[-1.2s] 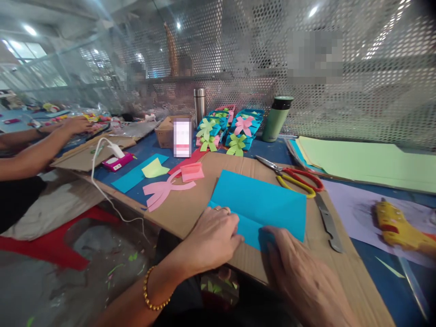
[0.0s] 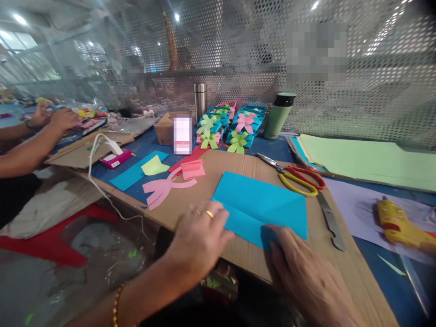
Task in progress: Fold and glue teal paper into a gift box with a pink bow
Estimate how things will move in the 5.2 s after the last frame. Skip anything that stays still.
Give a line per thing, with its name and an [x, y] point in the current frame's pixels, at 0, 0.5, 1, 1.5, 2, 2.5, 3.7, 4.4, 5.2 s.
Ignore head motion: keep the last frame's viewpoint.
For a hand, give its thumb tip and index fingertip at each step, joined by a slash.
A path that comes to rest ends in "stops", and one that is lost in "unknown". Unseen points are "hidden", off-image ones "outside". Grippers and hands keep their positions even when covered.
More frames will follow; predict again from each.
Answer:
large creased teal paper sheet: [258, 210] [256, 208] [254, 212] [254, 211] [251, 213] [251, 213] [251, 212] [253, 215] [250, 225]
left hand: [231, 228]/[226, 215] [234, 261]/[221, 223] [260, 303]/[256, 235] [246, 290]/[259, 240] [240, 282]/[263, 247] [247, 288]/[263, 247] [265, 285]/[261, 246] [206, 211]/[200, 214] [235, 251]/[224, 225]
right hand: [273, 244]/[266, 237] [273, 245]/[266, 236] [273, 245]/[263, 232] [276, 271]/[267, 248] [341, 313]/[308, 283] [279, 253]/[292, 274] [298, 259]/[314, 279] [297, 256]/[309, 272] [259, 303]/[271, 253]

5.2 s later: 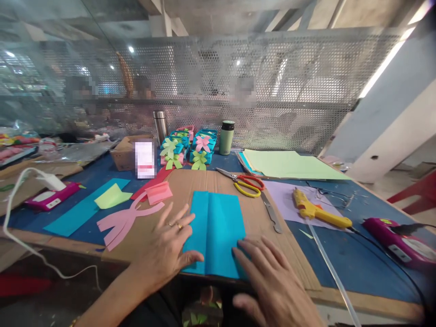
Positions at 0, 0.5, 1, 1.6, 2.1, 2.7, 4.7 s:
large creased teal paper sheet: [215, 232] [215, 235] [209, 240] [209, 229] stops
left hand: [205, 261]/[194, 239] [184, 258]/[205, 248] [169, 250]/[187, 250] [175, 232]/[176, 225] [179, 231]/[189, 225] [173, 230]/[186, 217] [181, 230]/[213, 228]
right hand: [230, 302]/[233, 252] [229, 303]/[225, 247] [253, 280]/[236, 251] [250, 246]/[249, 244] [248, 243]/[236, 227] [246, 242]/[235, 226] [249, 242]/[243, 218]

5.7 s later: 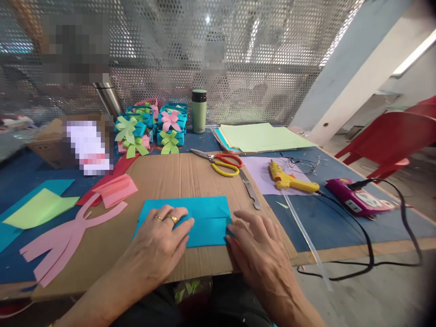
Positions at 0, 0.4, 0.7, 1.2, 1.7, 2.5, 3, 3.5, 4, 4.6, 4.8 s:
left hand: [186, 230]/[194, 223] [182, 232]/[202, 222] [179, 234]/[204, 221] [180, 234]/[203, 220] [210, 279]/[198, 223] [199, 290]/[190, 226] [201, 283]/[188, 223] [196, 281]/[185, 223] [192, 282]/[189, 226] [187, 275]/[191, 229] [188, 272]/[191, 228]
right hand: [233, 234]/[227, 231] [233, 234]/[226, 234] [235, 237]/[226, 222] [194, 288]/[204, 227] [201, 269]/[201, 227] [210, 261]/[202, 227] [208, 259]/[200, 226] [212, 257]/[200, 227] [209, 261]/[200, 228] [233, 234]/[239, 242] [212, 237]/[235, 252]

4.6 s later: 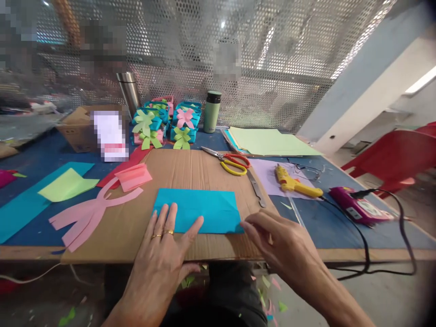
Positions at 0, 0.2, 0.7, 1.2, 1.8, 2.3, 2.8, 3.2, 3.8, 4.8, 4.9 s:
left hand: [193, 261]/[202, 218] [194, 258]/[202, 217] [194, 258]/[202, 217] [197, 260]/[201, 218] [198, 259]/[202, 216] [198, 257]/[189, 214] [210, 226]/[204, 235] [208, 229]/[199, 238] [179, 230]/[167, 235] [133, 219]/[129, 227] [149, 213]/[145, 214]
right hand: [243, 224]/[246, 233] [221, 226]/[241, 242] [222, 233]/[241, 244] [238, 237]/[253, 249] [248, 224]/[256, 237] [216, 270]/[221, 213] [220, 258]/[220, 215] [220, 255]/[220, 215] [221, 251]/[222, 214] stops

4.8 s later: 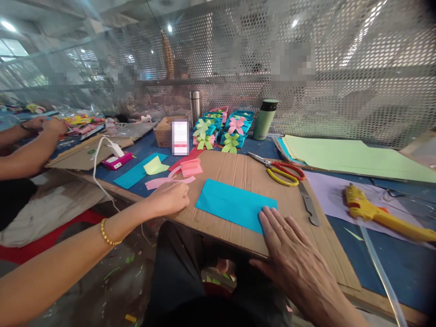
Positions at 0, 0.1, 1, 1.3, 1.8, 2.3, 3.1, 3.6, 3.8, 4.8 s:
left hand: [188, 197]/[185, 202] [199, 196]/[196, 196] [240, 266]/[239, 212] [243, 265]/[246, 216] [227, 255]/[239, 215] [222, 249]/[238, 214] [213, 243]/[214, 198] [221, 247]/[219, 205] [236, 219]/[225, 227] [197, 202]/[186, 207]
right hand: [253, 252]/[260, 216] [253, 252]/[260, 216] [253, 253]/[260, 217] [251, 258]/[261, 217] [257, 252]/[272, 213] [250, 260]/[262, 223] [241, 248]/[249, 212] [242, 252]/[248, 213] stops

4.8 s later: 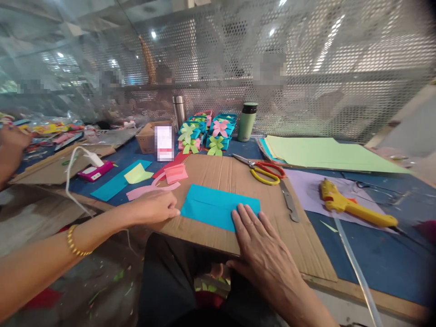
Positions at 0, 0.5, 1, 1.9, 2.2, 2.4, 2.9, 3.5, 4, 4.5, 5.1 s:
large creased teal paper sheet: [220, 208] [220, 210] [219, 211] [231, 222] [225, 221] [222, 224] [229, 228] [234, 232] [240, 210] stops
left hand: [180, 209]/[169, 215] [225, 250]/[231, 212] [216, 206]/[225, 190] [217, 200]/[211, 208] [204, 201]/[214, 186] [204, 205]/[220, 202] [189, 208]/[204, 207] [198, 216]/[214, 224] [212, 196]/[206, 205] [211, 193]/[211, 180] [210, 197]/[216, 192]
right hand: [230, 253]/[232, 214] [235, 264]/[244, 217] [228, 265]/[229, 236] [239, 237]/[240, 228] [233, 241]/[218, 224] [239, 242]/[222, 228] [270, 251]/[258, 245] [274, 260]/[251, 236] [269, 233]/[271, 245] [269, 221]/[276, 198] [266, 223]/[263, 212]

